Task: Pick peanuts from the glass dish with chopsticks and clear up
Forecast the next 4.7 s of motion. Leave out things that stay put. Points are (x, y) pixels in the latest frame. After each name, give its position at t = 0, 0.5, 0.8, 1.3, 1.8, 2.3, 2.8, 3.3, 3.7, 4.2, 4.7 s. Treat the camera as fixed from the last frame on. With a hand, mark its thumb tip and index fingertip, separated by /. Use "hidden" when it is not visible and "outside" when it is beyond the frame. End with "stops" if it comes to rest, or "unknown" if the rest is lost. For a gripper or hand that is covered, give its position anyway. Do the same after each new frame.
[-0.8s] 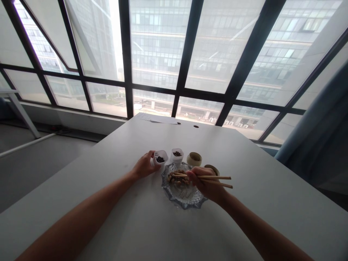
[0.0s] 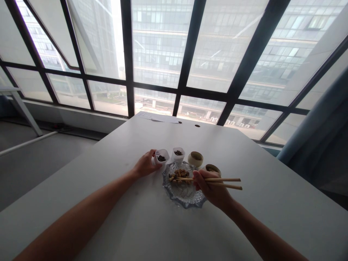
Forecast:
pair of wooden chopsticks: (208, 181) (207, 178) (206, 177) (207, 178) (210, 182) (226, 193) (234, 194) (232, 196) (232, 196) (242, 217) (237, 226)
right hand: (194, 173)/(197, 186) (194, 173)/(196, 185) (193, 172)/(195, 184) (193, 173)/(195, 184) (197, 174)/(197, 185) (225, 182)/(219, 189) (231, 180)/(223, 188) (228, 184)/(222, 191) (229, 182)/(221, 191) (225, 204)/(217, 207) (221, 215)/(215, 213)

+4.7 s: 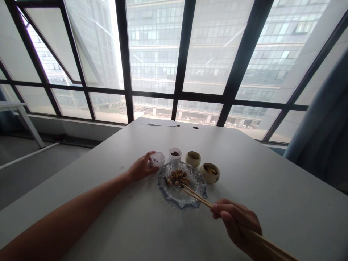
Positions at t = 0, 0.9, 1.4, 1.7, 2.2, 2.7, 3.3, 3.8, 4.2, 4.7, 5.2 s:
pair of wooden chopsticks: (235, 223) (231, 195) (231, 184) (186, 169) (204, 172) (199, 179) (198, 174) (198, 179) (209, 171) (228, 183) (226, 183)
right hand: (216, 212)/(211, 212) (227, 181)/(220, 190) (224, 169)/(214, 177) (171, 163)/(173, 171) (188, 165)/(188, 178) (182, 174)/(187, 186) (183, 169)/(186, 181) (180, 176)/(185, 187) (197, 161)/(196, 171) (221, 169)/(218, 178) (220, 169)/(216, 178)

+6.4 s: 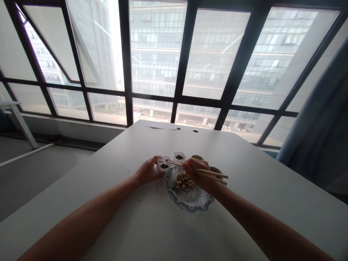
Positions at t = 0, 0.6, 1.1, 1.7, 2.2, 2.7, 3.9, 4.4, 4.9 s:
pair of wooden chopsticks: (197, 170) (210, 181) (221, 180) (219, 179) (240, 196) (252, 213) (235, 198) stops
right hand: (180, 165)/(185, 174) (192, 176)/(196, 188) (203, 175)/(207, 187) (203, 172)/(204, 183) (217, 185)/(217, 195) (230, 196)/(221, 201) (227, 186)/(219, 196) stops

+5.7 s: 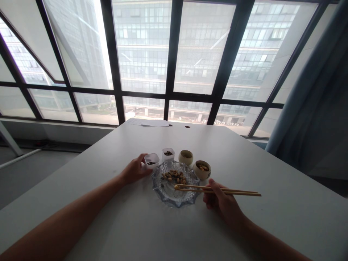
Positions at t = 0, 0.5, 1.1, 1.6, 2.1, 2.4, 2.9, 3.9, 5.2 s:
pair of wooden chopsticks: (219, 191) (218, 190) (219, 190) (220, 187) (223, 186) (238, 177) (253, 173) (209, 183) (229, 192)
right hand: (209, 179)/(205, 192) (209, 179)/(205, 192) (209, 180)/(204, 189) (212, 177)/(207, 185) (215, 175)/(208, 182) (230, 165)/(222, 170) (242, 160)/(231, 167) (189, 177)/(200, 189) (218, 179)/(210, 187)

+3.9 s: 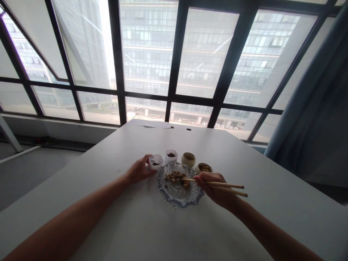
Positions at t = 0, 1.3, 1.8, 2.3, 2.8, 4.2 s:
pair of wooden chopsticks: (213, 184) (232, 193) (218, 218) (223, 221) (224, 222) (225, 223)
right hand: (195, 178)/(204, 190) (221, 181)/(213, 189) (213, 225)/(203, 215) (213, 219)/(204, 212) stops

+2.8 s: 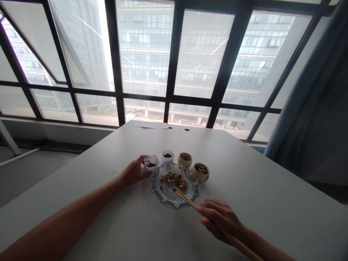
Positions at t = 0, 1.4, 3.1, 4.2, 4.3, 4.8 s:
pair of wooden chopsticks: (216, 223) (218, 225) (181, 171) (183, 161) (178, 160) (171, 159)
right hand: (205, 221)/(197, 214) (205, 220)/(197, 213) (165, 166)/(166, 171) (169, 155)/(171, 165) (164, 154)/(168, 164) (157, 154)/(160, 161)

